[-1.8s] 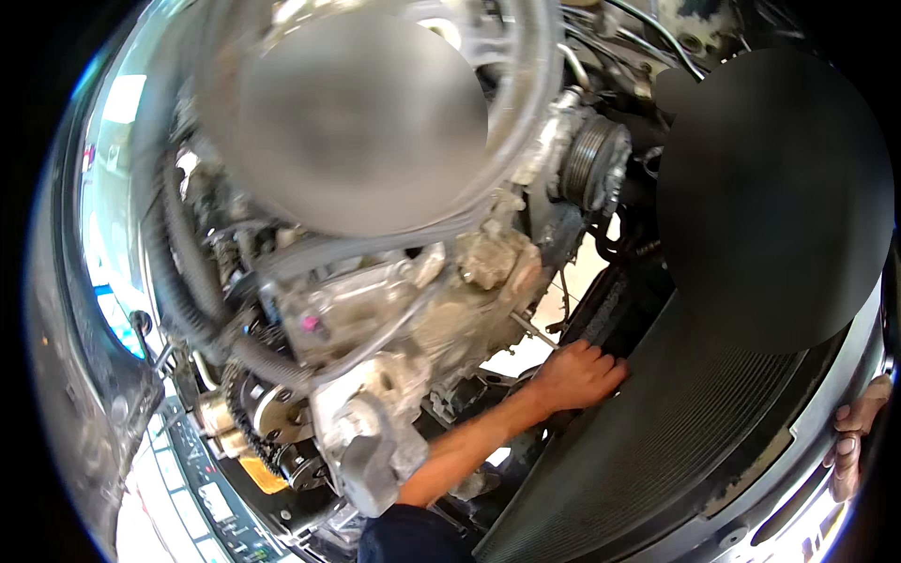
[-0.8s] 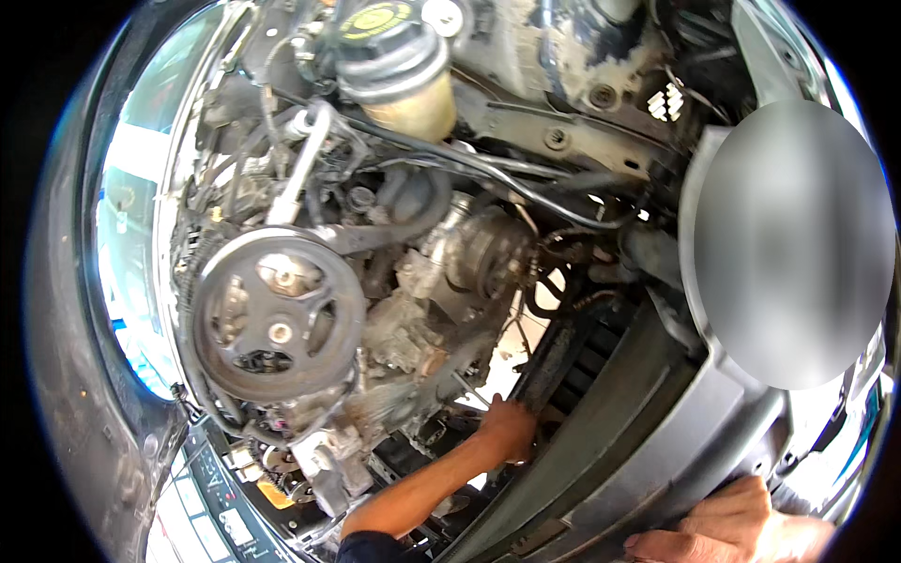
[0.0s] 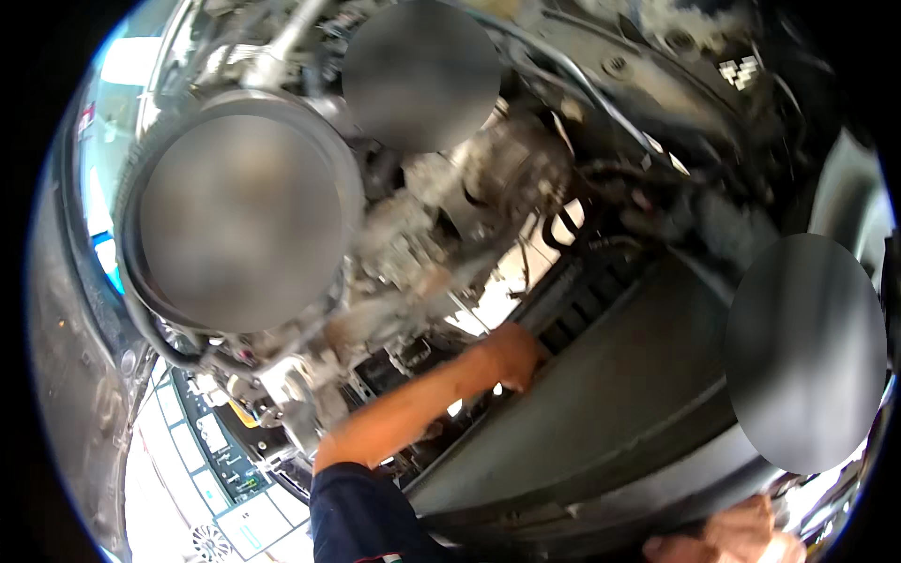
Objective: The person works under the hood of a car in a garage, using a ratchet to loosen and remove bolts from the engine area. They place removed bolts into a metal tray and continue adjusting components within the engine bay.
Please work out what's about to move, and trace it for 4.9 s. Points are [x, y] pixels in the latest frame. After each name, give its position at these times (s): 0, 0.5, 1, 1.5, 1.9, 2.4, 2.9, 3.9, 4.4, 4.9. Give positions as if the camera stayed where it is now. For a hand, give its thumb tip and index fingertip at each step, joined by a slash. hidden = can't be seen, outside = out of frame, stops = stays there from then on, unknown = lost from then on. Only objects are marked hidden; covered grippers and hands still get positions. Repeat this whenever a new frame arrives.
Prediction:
black-handled ratchet driver with steel shaft: [481, 328] [475, 315] [482, 322] [495, 317] [508, 314] [515, 309] [521, 307] [527, 307] [536, 301] [533, 288]
left hand: [522, 382]/[524, 371] [520, 365]/[519, 354] [527, 361]/[545, 344] [536, 355]/[547, 344] [543, 354]/[541, 348] [565, 346]/[558, 335] [568, 350]/[567, 345] [577, 350]/[576, 338] [584, 345]/[581, 335] [589, 334]/[584, 326]
right hand: [661, 544]/[667, 526] [649, 540]/[652, 526] [667, 522]/[668, 512] [713, 505]/[716, 472] [685, 535]/[693, 500] [519, 327]/[534, 319] [518, 329]/[533, 314] [522, 339]/[536, 322] [534, 327]/[548, 314] [531, 323]/[541, 312]

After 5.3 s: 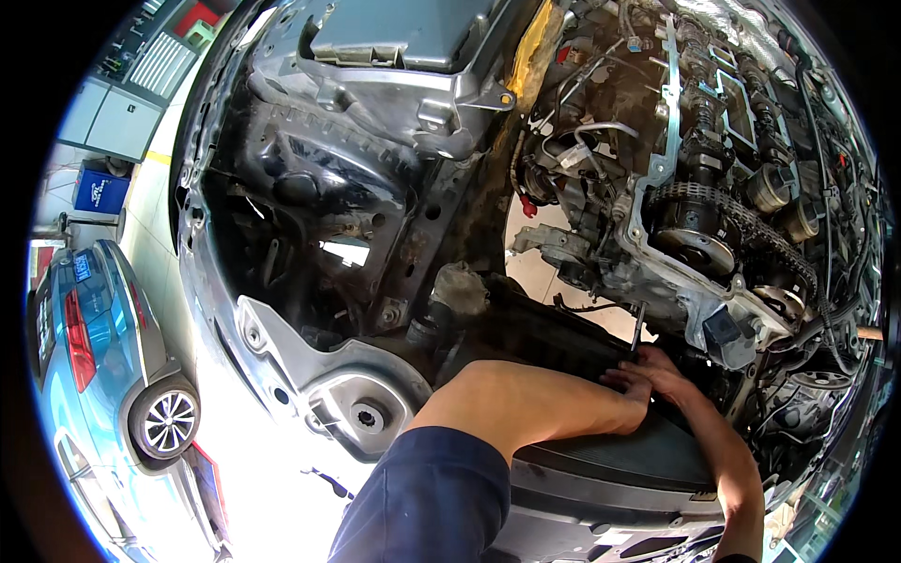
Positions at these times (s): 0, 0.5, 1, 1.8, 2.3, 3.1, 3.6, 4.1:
black-handled ratchet driver with steel shaft: [633, 350] [624, 348] [627, 350] [619, 348] [621, 358] [528, 332] [569, 349] [576, 343]
left hand: [612, 396]/[608, 388] [603, 389]/[604, 381] [597, 400]/[596, 389] [592, 382]/[594, 380] [595, 382]/[597, 382] [524, 395]/[529, 386] [567, 410]/[571, 397] [574, 407]/[584, 391]
right hand: [626, 366]/[623, 356] [625, 361]/[620, 362] [618, 360]/[616, 358] [612, 353]/[609, 354] [638, 312]/[622, 319] [641, 302]/[631, 303] stops

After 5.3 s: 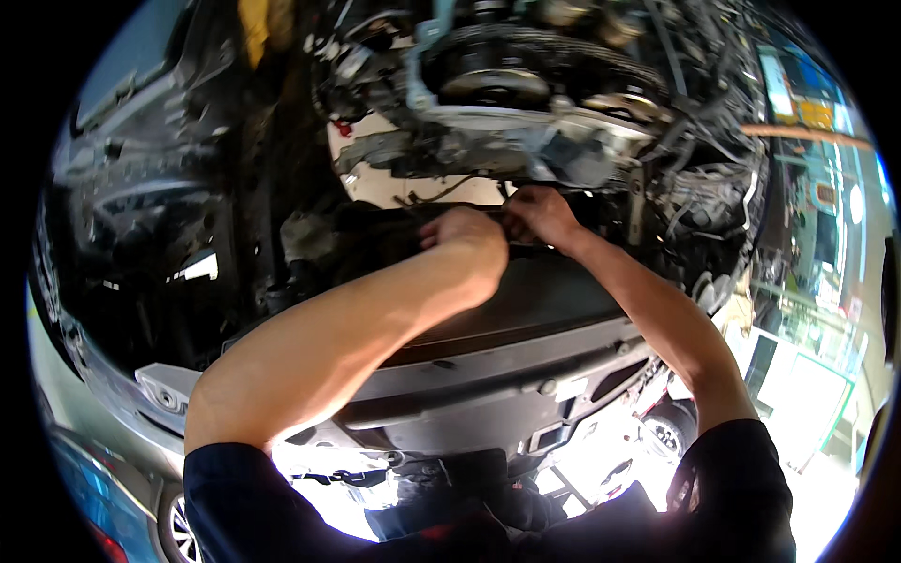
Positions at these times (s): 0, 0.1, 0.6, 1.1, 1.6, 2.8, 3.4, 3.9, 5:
black-handled ratchet driver with steel shaft: hidden hidden hidden [699, 519] [699, 535] [726, 482] [735, 482] [729, 483] hidden
small steel bolt: hidden [542, 226] [716, 410] [701, 464] [701, 515] [726, 457] [735, 459] [726, 462] [675, 449]
left hand: [452, 269]/[458, 258] [446, 253]/[454, 247] [490, 308]/[512, 300] [700, 496]/[703, 479] [703, 521]/[701, 514] [722, 466]/[728, 457] [732, 465]/[733, 455] [721, 466]/[730, 457] [672, 461]/[678, 457]
right hand: [510, 204]/[509, 209] [541, 227]/[544, 227] [705, 428]/[718, 423] [697, 477]/[693, 468] [698, 523]/[690, 515] [724, 452]/[729, 446] [733, 456]/[738, 452] [680, 432]/[679, 428] [680, 443]/[667, 445]

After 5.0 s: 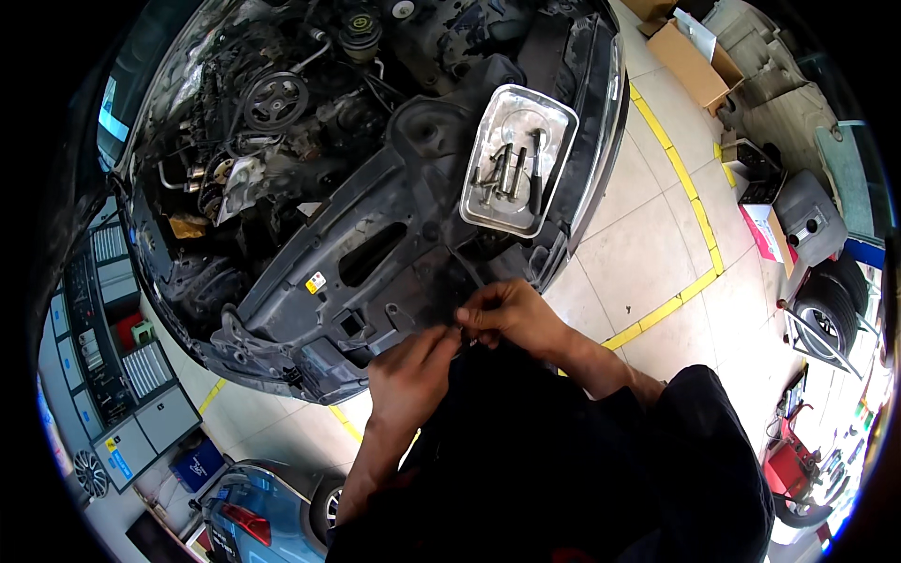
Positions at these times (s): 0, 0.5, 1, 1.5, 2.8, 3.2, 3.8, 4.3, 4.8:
black-handled ratchet driver with steel shaft: hidden [394, 347] [381, 347] [385, 341] [338, 373] [298, 340] [284, 211] [296, 210] [302, 210]
small steel bolt: [459, 325] [435, 320] [417, 320] [422, 315] hidden hidden hidden hidden hidden
left hand: [446, 343]/[450, 335] [435, 333]/[427, 322] [421, 333]/[411, 319] [424, 329]/[413, 314] [268, 339]/[281, 328] [273, 346]/[285, 335] [280, 218]/[287, 239] [306, 224]/[300, 220] [309, 218]/[310, 220]
right hand: [460, 313]/[464, 322] [515, 236]/[521, 235] [519, 197]/[521, 190] [496, 166]/[493, 157] [491, 298]/[489, 284] [318, 304]/[325, 308] [279, 189]/[283, 198] [290, 204]/[294, 207] [291, 202]/[298, 203]

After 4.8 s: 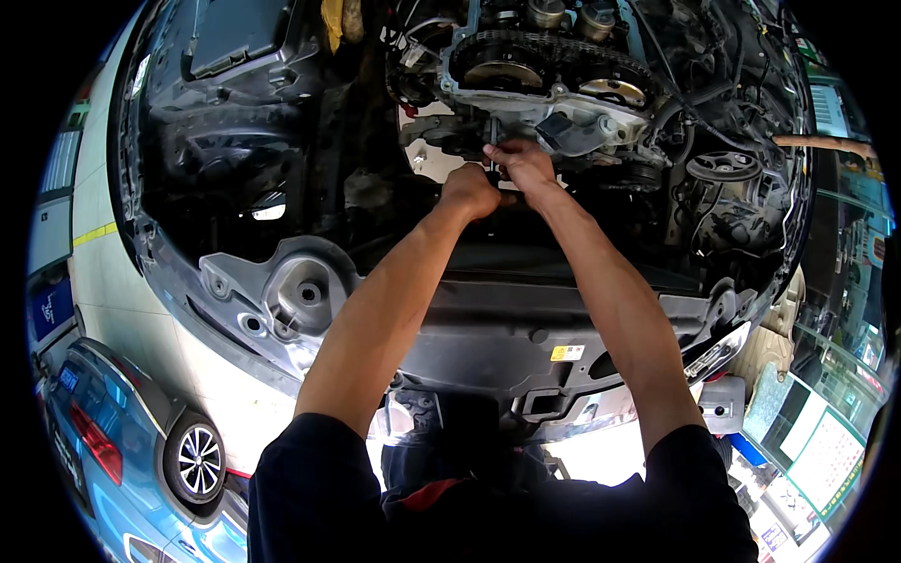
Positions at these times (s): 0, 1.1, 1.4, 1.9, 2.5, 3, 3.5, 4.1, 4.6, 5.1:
black-handled ratchet driver with steel shaft: [493, 169] [496, 171] [490, 173] [491, 172] [458, 178] [459, 174] [462, 179] [453, 178] [469, 177] [486, 177]
left hand: [508, 197]/[486, 188] [518, 205]/[499, 200] [508, 202]/[491, 199] [506, 204]/[491, 200] [481, 198]/[464, 190] [481, 198]/[474, 191] [470, 190]/[462, 192] [470, 198]/[466, 193] [501, 202]/[492, 195] [501, 204]/[485, 206]
right hand: [489, 147]/[486, 152] [487, 151]/[485, 156] [484, 152]/[482, 158] [485, 151]/[483, 160] [456, 151]/[461, 162] [456, 145]/[461, 157] [449, 146]/[448, 160] [446, 153]/[446, 164] [460, 158]/[464, 162] [483, 155]/[483, 164]

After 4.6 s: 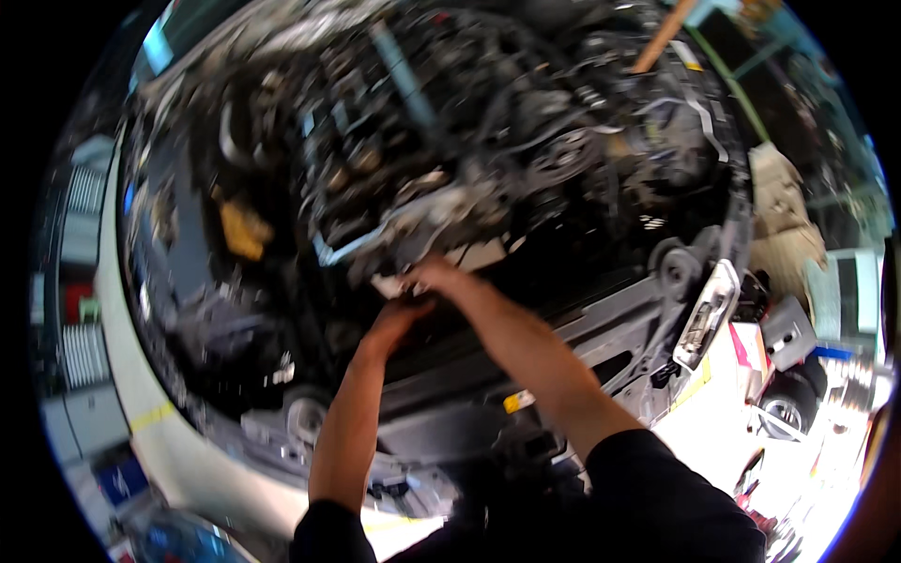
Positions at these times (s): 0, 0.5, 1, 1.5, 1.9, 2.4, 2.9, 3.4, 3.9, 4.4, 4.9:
black-handled ratchet driver with steel shaft: [403, 292] [413, 286] [415, 286] [414, 279] [428, 283] [392, 270] [387, 262] [387, 265] [386, 269] [385, 273] [384, 277]
left hand: [429, 301]/[427, 296] [432, 302]/[427, 307] [434, 302]/[426, 302] [428, 302]/[432, 305] [429, 317]/[434, 316] [400, 306]/[409, 301] [409, 287]/[401, 290] [405, 278]/[412, 284] [420, 283]/[411, 284] [392, 286]/[399, 289] [393, 281]/[403, 285]
right hand: [392, 279]/[401, 277] [400, 271]/[407, 276] [398, 276]/[404, 277] [392, 237]/[393, 245] [413, 246]/[413, 249] [410, 244]/[407, 249] [388, 251]/[388, 256] [378, 256]/[385, 262] [381, 268]/[390, 275] [373, 273]/[382, 273] [375, 264]/[379, 272]

